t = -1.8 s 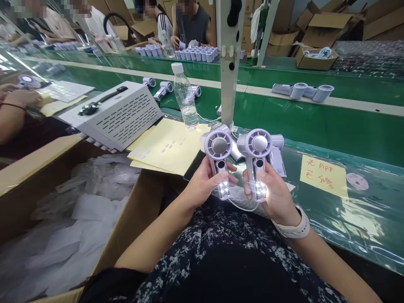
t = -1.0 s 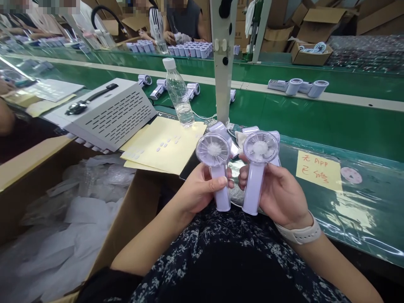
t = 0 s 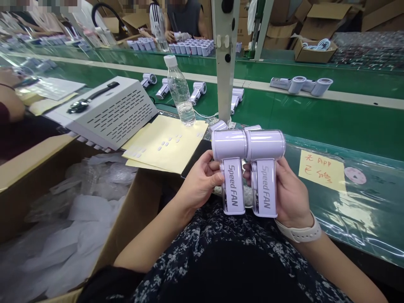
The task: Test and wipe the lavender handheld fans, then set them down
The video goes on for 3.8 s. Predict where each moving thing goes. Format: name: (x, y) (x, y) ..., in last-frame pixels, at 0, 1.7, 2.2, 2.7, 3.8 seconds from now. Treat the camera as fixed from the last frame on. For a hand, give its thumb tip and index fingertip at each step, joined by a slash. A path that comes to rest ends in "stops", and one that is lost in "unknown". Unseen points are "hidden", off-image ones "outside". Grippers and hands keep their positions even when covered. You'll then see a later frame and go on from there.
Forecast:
lavender handheld fan: (231, 167) hidden (270, 153) hidden hidden
lavender handheld fan: (264, 167) hidden (306, 206) (345, 171) outside

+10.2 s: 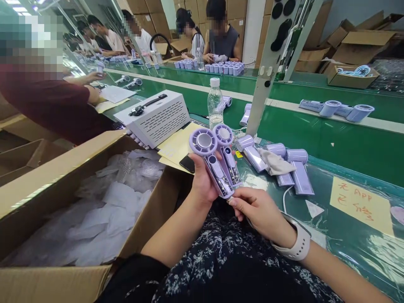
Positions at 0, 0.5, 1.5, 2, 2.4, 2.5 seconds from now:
lavender handheld fan: (210, 160) (206, 163) (207, 173) (206, 174) (197, 167) (193, 164)
lavender handheld fan: (227, 151) (224, 155) (227, 160) (228, 160) (221, 151) (214, 147)
white charging cable: (284, 200) (286, 201) (252, 231) (252, 233) (255, 224) (256, 229)
left hand: (188, 149)/(219, 160) (186, 154)/(217, 164) (189, 169)/(221, 174) (189, 168)/(220, 177) (177, 156)/(211, 164) (171, 153)/(208, 162)
right hand: (229, 199)/(236, 209) (235, 199)/(234, 208) (237, 192)/(240, 208) (236, 195)/(242, 210) (241, 191)/(242, 203) (242, 196)/(248, 209)

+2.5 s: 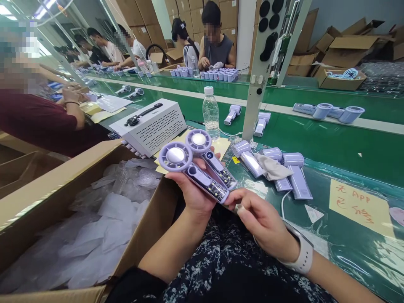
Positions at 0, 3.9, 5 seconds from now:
lavender handheld fan: (191, 171) (379, 114) (379, 114)
lavender handheld fan: (209, 157) (232, 166) (192, 170)
lavender handheld fan: (262, 123) (293, 128) (201, 161)
white charging cable: (256, 239) (282, 189) (256, 227)
left hand: (166, 166)/(203, 171) (228, 158)/(238, 173) (174, 167)/(201, 167)
right hand: (239, 205)/(246, 219) (291, 122)/(295, 116) (229, 193)/(229, 194)

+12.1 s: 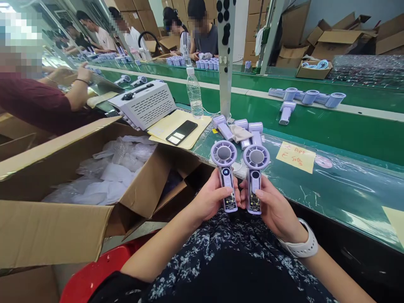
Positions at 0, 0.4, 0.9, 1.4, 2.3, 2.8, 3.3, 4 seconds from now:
lavender handheld fan: (225, 172) (220, 170) (224, 170) (222, 171) (237, 179) (238, 174) (242, 176) (241, 179)
lavender handheld fan: (255, 175) (255, 178) (253, 178) (253, 178) (267, 180) (274, 180) (271, 179) (273, 182)
left hand: (237, 189)/(232, 176) (228, 181)/(226, 170) (232, 181)/(229, 173) (232, 181)/(227, 173) (248, 192)/(246, 171) (239, 175)/(243, 171) (240, 179)/(237, 165) (235, 182)/(238, 167)
right hand: (252, 188)/(246, 180) (252, 182)/(246, 184) (251, 184)/(245, 184) (253, 185)/(246, 186) (274, 172)/(260, 175) (282, 169)/(264, 174) (273, 167)/(264, 162) (275, 170)/(264, 170)

